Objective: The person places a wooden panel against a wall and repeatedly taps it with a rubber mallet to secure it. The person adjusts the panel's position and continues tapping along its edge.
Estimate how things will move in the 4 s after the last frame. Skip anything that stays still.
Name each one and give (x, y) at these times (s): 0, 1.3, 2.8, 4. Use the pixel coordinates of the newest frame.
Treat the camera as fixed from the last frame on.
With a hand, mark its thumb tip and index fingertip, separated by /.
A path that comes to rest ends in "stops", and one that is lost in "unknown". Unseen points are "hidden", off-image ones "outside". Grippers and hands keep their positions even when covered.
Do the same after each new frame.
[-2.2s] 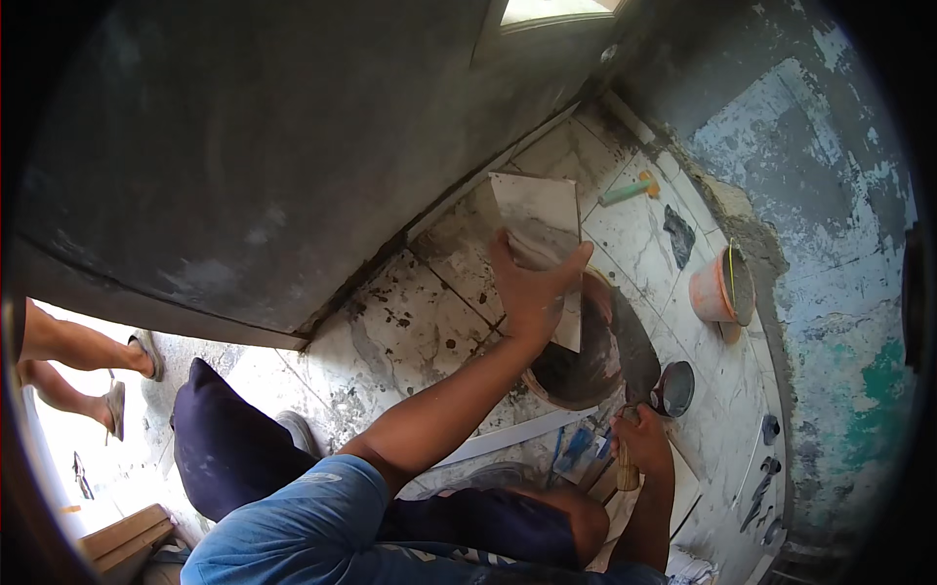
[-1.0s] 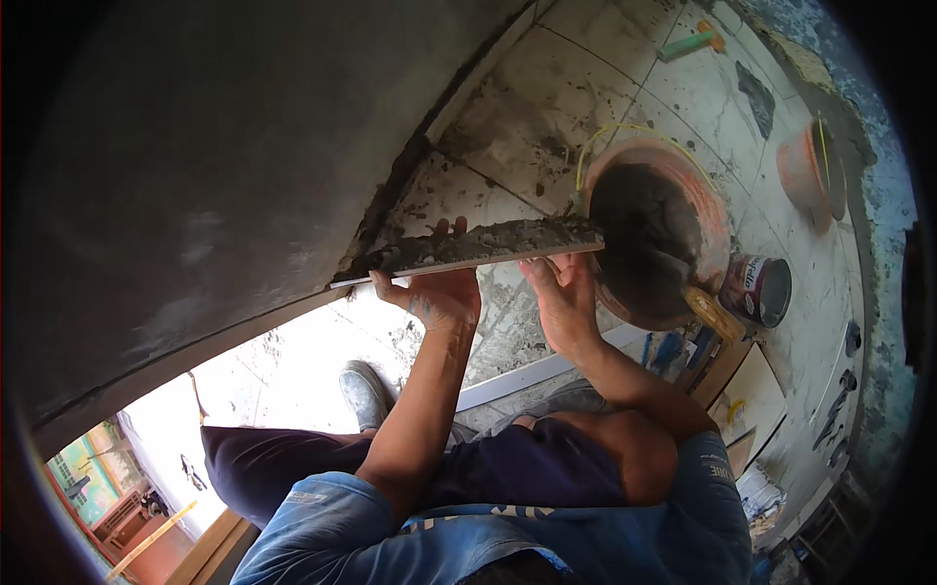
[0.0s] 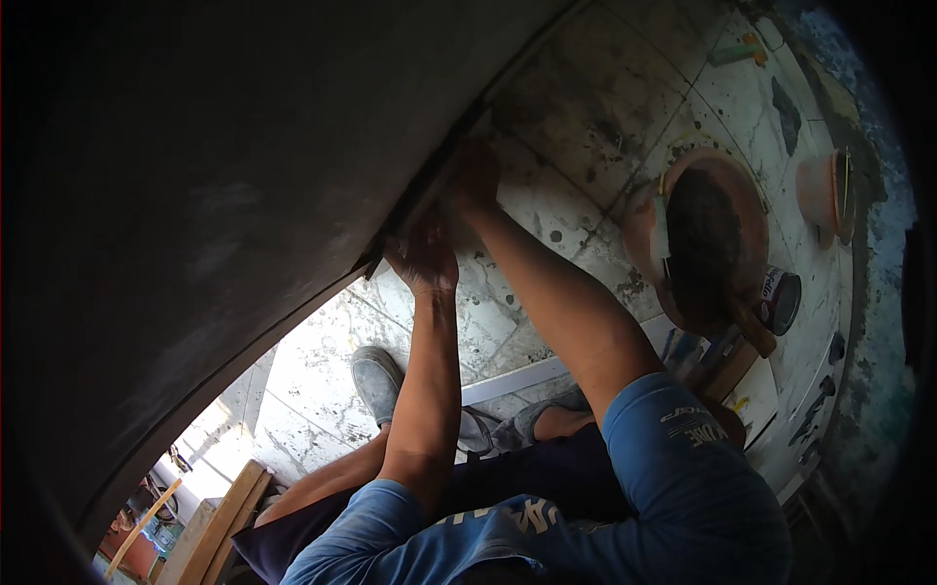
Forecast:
left hand: (383, 236)/(409, 206) (426, 229)/(426, 223) (464, 202)/(469, 181) (429, 185)/(444, 153)
right hand: (458, 150)/(453, 145) (441, 141)/(446, 140) (507, 273)/(517, 245) (673, 337)/(667, 310)

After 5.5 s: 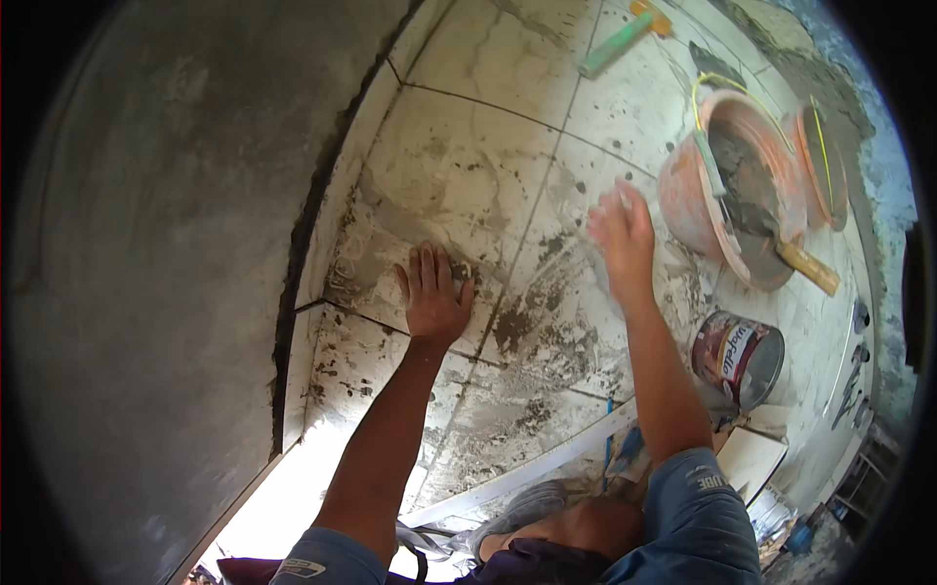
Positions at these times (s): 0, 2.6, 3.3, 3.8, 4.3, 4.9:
long white tile strip: (300, 374) (298, 376) (298, 379) (300, 391) stops
orange rubber mallet with green handle: (625, 38) (313, 400) (315, 397) (347, 445) (312, 449) (308, 455)
left hand: (466, 281)/(439, 249) (317, 421)/(323, 402) (312, 426)/(326, 405) (314, 439)/(297, 434) (305, 426)/(306, 419) (305, 425)/(303, 419)
right hand: (612, 197)/(615, 183) (293, 416)/(298, 412) (295, 413)/(302, 413) (330, 465)/(335, 462) (297, 472)/(303, 468) (295, 470)/(302, 466)

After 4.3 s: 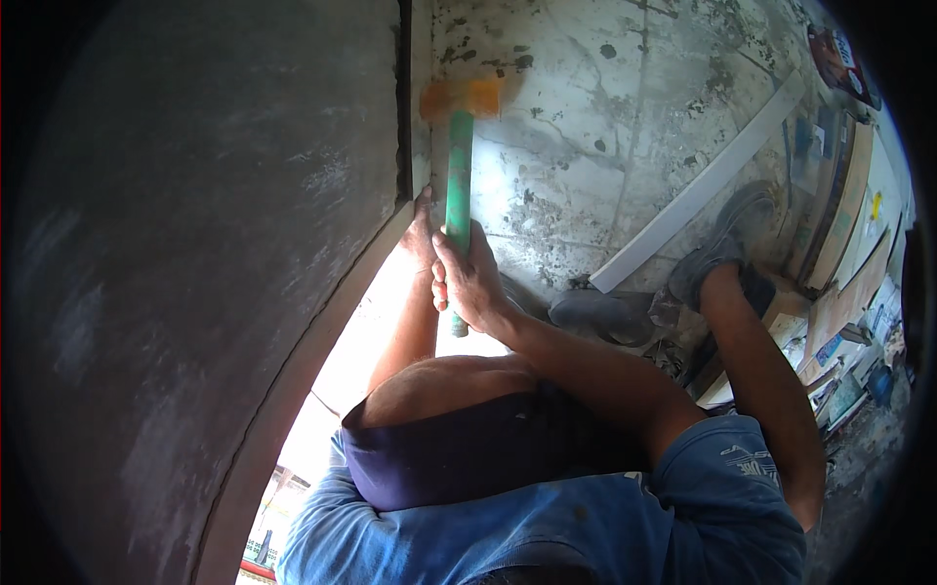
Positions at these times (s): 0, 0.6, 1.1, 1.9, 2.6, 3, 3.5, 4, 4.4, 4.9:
orange rubber mallet with green handle: (460, 173) (456, 180) (456, 194) (499, 182) (469, 201) (472, 204) (494, 158) (483, 115) (465, 108) (473, 118)
left hand: (425, 191)/(421, 191) (426, 185)/(419, 187) (418, 180)/(401, 183) (435, 174)/(392, 184) (430, 172)/(403, 175) (433, 170)/(407, 172) (423, 176)/(407, 177) (422, 180)/(432, 189) (399, 187)/(415, 175) (422, 183)/(417, 187)
right hand: (438, 235)/(443, 234) (434, 235)/(441, 233) (435, 254)/(441, 257) (470, 245)/(476, 248) (450, 272)/(454, 272) (450, 271)/(453, 268) (460, 211)/(463, 220) (449, 173)/(451, 181) (444, 161)/(452, 168) (454, 173)/(458, 183)

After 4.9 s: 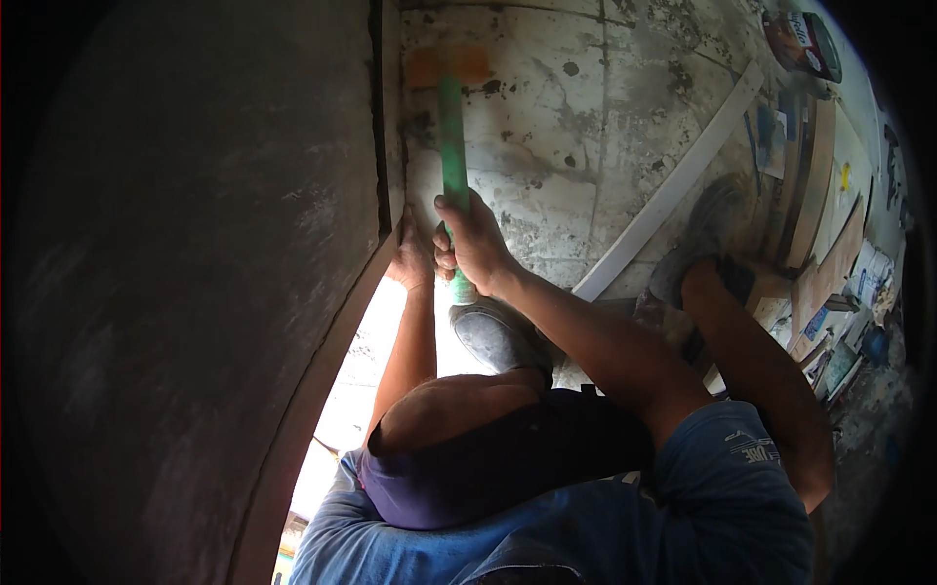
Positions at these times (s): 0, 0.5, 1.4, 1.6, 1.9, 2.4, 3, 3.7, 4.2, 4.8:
orange rubber mallet with green handle: (452, 146) (448, 209) (450, 232) (448, 236) (453, 243) (476, 234) (455, 258) (486, 243) (461, 249) (437, 129)
left hand: (403, 213)/(399, 218) (410, 207)/(391, 213) (412, 204)/(388, 212) (412, 203)/(386, 209) (415, 205)/(390, 206) (415, 202)/(376, 213) (413, 200)/(379, 206) (407, 208)/(376, 215) (401, 211)/(390, 214) (398, 219)/(390, 215)
right hand: (437, 201)/(441, 210) (441, 276)/(443, 281) (443, 298)/(446, 303) (443, 301)/(445, 304) (449, 309)/(453, 311) (469, 297)/(469, 284) (436, 298)/(445, 301) (463, 274)/(473, 279) (444, 286)/(452, 291) (412, 154)/(413, 163)

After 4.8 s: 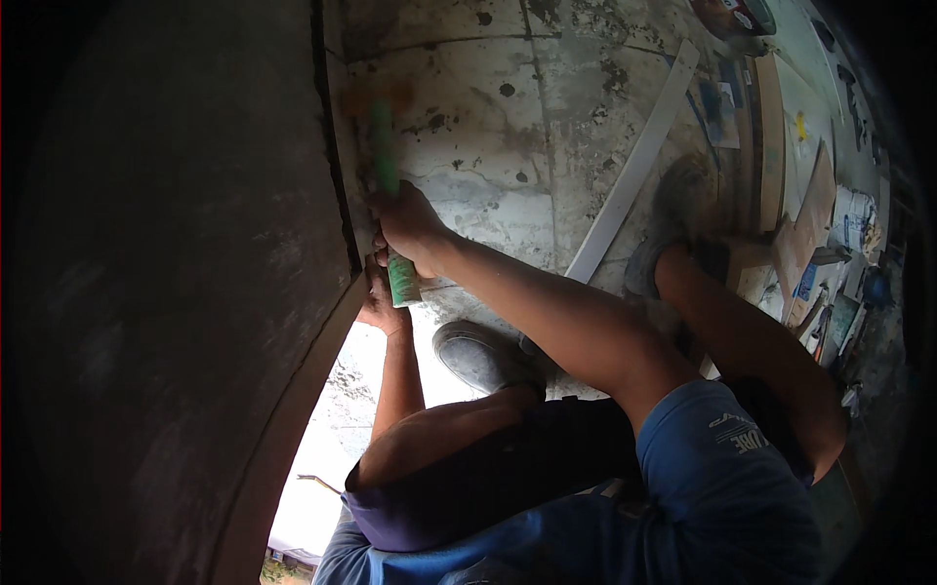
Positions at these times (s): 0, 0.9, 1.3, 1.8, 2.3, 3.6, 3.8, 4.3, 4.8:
orange rubber mallet with green handle: (387, 170) (384, 168) (398, 167) (395, 228) (407, 242) (389, 193) (386, 173) (399, 158) (414, 178)
left hand: (368, 260)/(361, 257) (356, 267)/(347, 261) (350, 272)/(352, 266) (365, 268)/(363, 266) (372, 259)/(369, 262) (362, 269)/(366, 255) (353, 273)/(354, 255) (356, 270)/(355, 256) (377, 258)/(376, 255)
right hand: (368, 196)/(371, 204) (371, 203)/(373, 207) (376, 213)/(380, 213) (374, 266)/(385, 277) (396, 289)/(405, 290) (367, 233)/(374, 237) (370, 209)/(376, 212) (377, 194)/(379, 198) (393, 218)/(400, 223)

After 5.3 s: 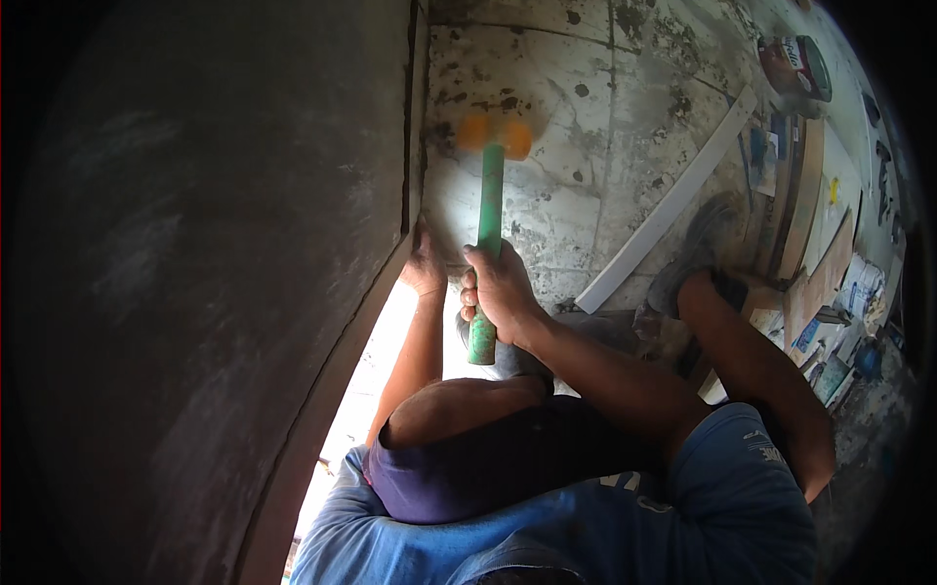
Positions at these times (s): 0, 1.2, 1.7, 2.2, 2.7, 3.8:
long white tile strip: (417, 124) (400, 123) (398, 126) (387, 123) (396, 129) (403, 134)
orange rubber mallet with green handle: (490, 212) (638, 85) (535, 87) (723, 44) (695, 120) (788, 152)
left hand: (422, 219)/(408, 221) (417, 195)/(415, 154) (413, 194)/(408, 151) (394, 182)/(392, 149) (427, 213)/(426, 243) (400, 224)/(346, 244)
right hand: (461, 252)/(470, 255) (645, 121)/(641, 107) (545, 102)/(532, 84) (794, 93)/(750, 37) (729, 137)/(699, 91) (862, 133)/(754, 8)

